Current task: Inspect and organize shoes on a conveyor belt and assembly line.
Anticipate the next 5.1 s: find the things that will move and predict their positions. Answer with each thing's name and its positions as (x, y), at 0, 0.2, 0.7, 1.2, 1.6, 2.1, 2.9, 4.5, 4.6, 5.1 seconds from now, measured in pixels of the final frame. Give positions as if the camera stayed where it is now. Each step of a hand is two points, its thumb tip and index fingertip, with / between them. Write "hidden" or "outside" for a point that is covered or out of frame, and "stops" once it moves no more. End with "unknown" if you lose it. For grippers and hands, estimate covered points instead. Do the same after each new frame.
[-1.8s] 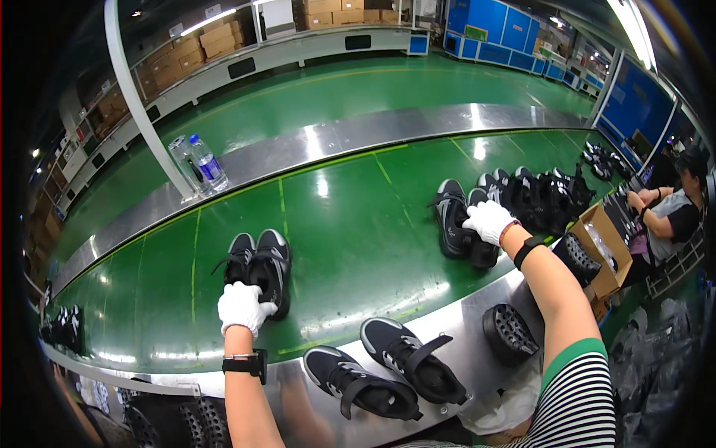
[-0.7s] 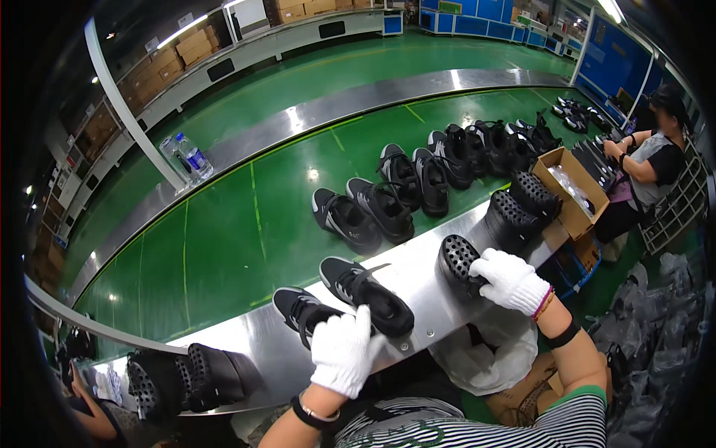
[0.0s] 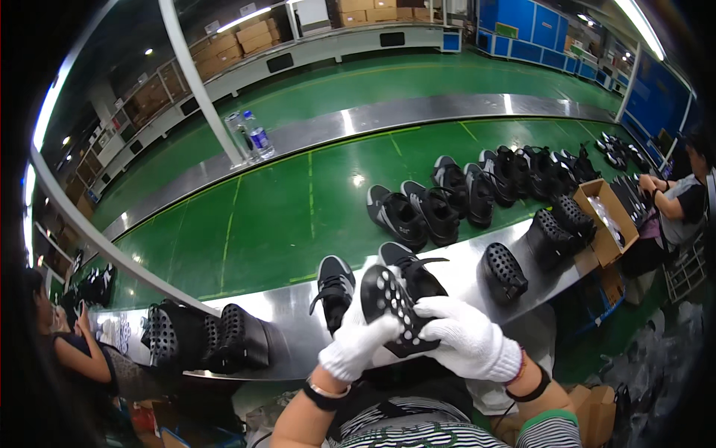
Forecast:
black and grey sneaker: (412, 272) (412, 272) (409, 281) (406, 278) (419, 294) (415, 280) (388, 317) (391, 295) stops
black perforated shoe insert: (395, 310) (396, 306) (482, 292) (455, 311) hidden hidden hidden hidden hidden hidden
black perforated shoe insert: (233, 333) (233, 333) (233, 333) (233, 333) (233, 333) (233, 333) (233, 333) (222, 330) (214, 339) (298, 347)
left hand: (400, 320)/(385, 274) (388, 282)/(389, 269) (444, 294)/(424, 276) (401, 283)/(395, 275) (424, 289)/(415, 285) (422, 296)/(421, 289) (368, 339)/(376, 320) (227, 366)/(206, 349) (213, 364)/(202, 348) (272, 353)/(279, 339)
right hand: (434, 348)/(434, 328) (407, 341)/(424, 298) (484, 313)/(499, 290) (459, 329)/(468, 306) (430, 313)/(434, 293) (416, 304)/(424, 283) (408, 322)/(407, 326) (243, 360)/(237, 346) (253, 373)/(240, 360) (316, 383)/(317, 343)

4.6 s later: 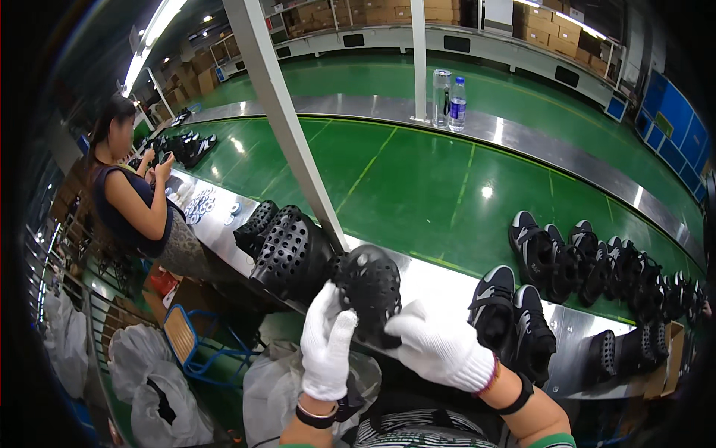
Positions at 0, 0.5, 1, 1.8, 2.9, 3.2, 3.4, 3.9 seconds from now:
black and grey sneaker: (493, 310) (493, 310) (490, 312) (489, 322) (479, 316) (479, 321) stops
black perforated shoe insert: (370, 291) (468, 345) (543, 375) hidden hidden hidden hidden hidden
left hand: (346, 316)/(340, 290) (438, 340)/(447, 327) (477, 343)/(486, 317) (497, 327)/(496, 318) (480, 335)/(491, 317) (460, 344)/(463, 318) (453, 339)/(457, 314) (453, 350)/(453, 323)
right hand: (395, 349)/(393, 330) (460, 387)/(480, 347) (543, 393)/(551, 376) (491, 345)/(512, 335) (496, 322)/(492, 311) (495, 324)/(490, 314) (495, 324)/(490, 314) (503, 339)/(503, 320)

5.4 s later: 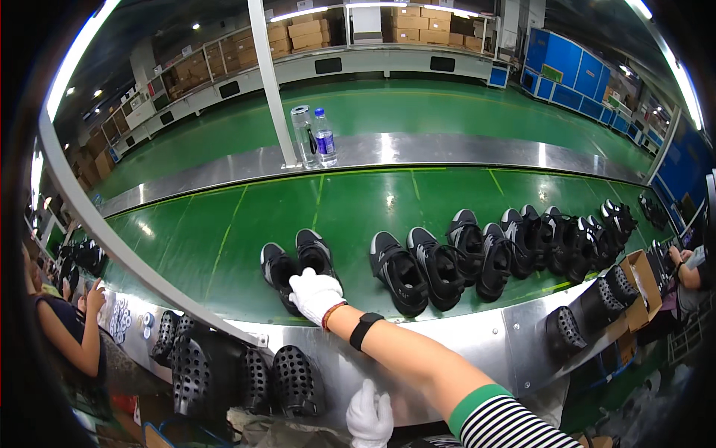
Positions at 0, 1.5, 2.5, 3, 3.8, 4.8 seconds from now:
black and grey sneaker: (281, 274) (247, 277) stops
black and grey sneaker: (317, 260) (275, 263) stops
black and grey sneaker: (398, 273) (404, 354) (395, 336) stops
black and grey sneaker: (436, 268) (469, 346) (470, 342) (470, 342) (469, 350) (451, 370)
black perforated shoe insert: (567, 328) (567, 328) (459, 394) (504, 361) hidden hidden
left hand: (384, 395)/(372, 380) (401, 370)/(386, 352) (476, 391)/(461, 346) (479, 372)/(482, 355) (471, 349)/(466, 342) (438, 390)/(456, 376)
right hand: (287, 296)/(294, 283) (474, 396)/(474, 379) (493, 433)/(494, 417) (519, 390)/(525, 368) (474, 365)/(478, 351) (479, 350)/(471, 349)

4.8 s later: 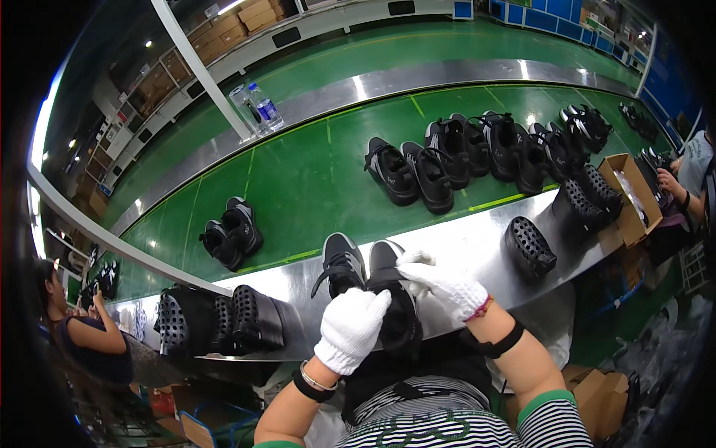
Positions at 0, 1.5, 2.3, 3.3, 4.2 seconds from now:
black and grey sneaker: (342, 265) (342, 265) (342, 265) (342, 291) (321, 305)
black and grey sneaker: (394, 293) (384, 270) stops
black perforated shoe insert: (246, 315) (237, 316) (306, 339) hidden hidden
left hand: (374, 314)/(386, 296) (231, 347)/(213, 337) (300, 332)/(288, 309) (339, 295)/(334, 287) (317, 313)/(314, 302)
right hand: (406, 267)/(402, 268) (248, 337)/(248, 319) (328, 364)/(328, 329) (343, 320)/(357, 303) (319, 333)/(330, 299)

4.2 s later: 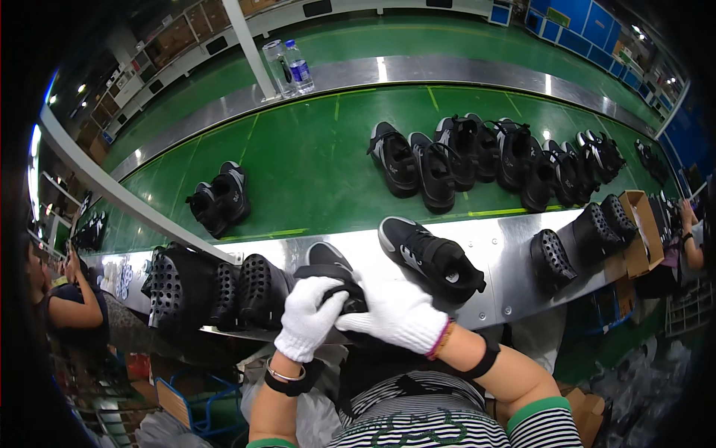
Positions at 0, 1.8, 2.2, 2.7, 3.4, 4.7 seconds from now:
black and grey sneaker: (338, 286) (344, 293) (349, 296) (343, 288) (387, 261) (262, 197)
black and grey sneaker: (432, 260) (432, 260) (432, 260) (432, 260) (432, 240) (296, 178)
black and grey sneaker: (394, 158) (394, 158) (394, 158) (394, 158) (394, 158) (341, 153)
black and grey sneaker: (432, 171) (432, 171) (432, 171) (432, 171) (432, 171) (375, 142)
left hand: (341, 296)/(340, 283) (351, 323)/(332, 304) (341, 324)/(330, 303) (358, 313)/(330, 285) (395, 290)/(373, 268) (363, 310)/(354, 298)
right hand: (343, 319)/(358, 282) (368, 287)/(358, 278) (368, 289)/(357, 279) (355, 303)/(358, 297) (425, 321)/(432, 298) (346, 182)/(352, 174)

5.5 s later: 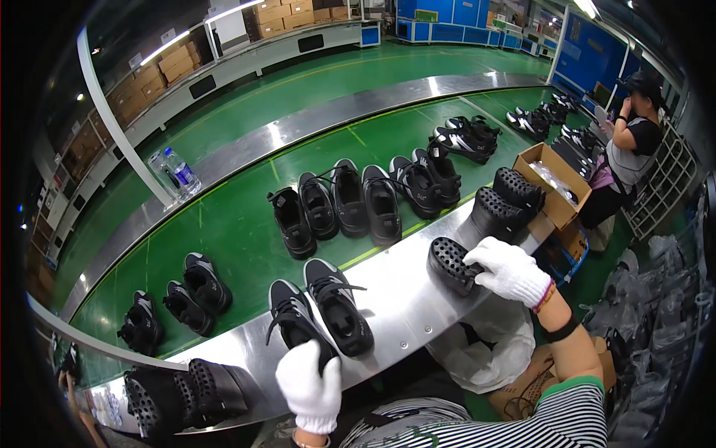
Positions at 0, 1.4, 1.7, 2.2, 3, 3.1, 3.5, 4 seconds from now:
black and grey sneaker: (338, 305) (337, 297) (336, 301) (340, 310) (344, 327) (344, 327) (344, 330) (338, 328)
black perforated shoe insert: (453, 260) (396, 323) (383, 334) hidden hidden hidden hidden hidden
left hand: (331, 365)/(314, 347) (351, 320)/(339, 308) (335, 308)/(325, 305) (345, 306)/(337, 305) (347, 339)/(345, 329) (346, 342)/(347, 328) (334, 354)/(334, 336) (339, 346)/(338, 331)
right hand: (480, 274)/(471, 262) (404, 345)/(404, 316) (397, 354)/(393, 324) (352, 334)/(356, 308) (361, 306)/(353, 302) (357, 303)/(349, 301) (367, 315)/(360, 315) (376, 350)/(374, 324)

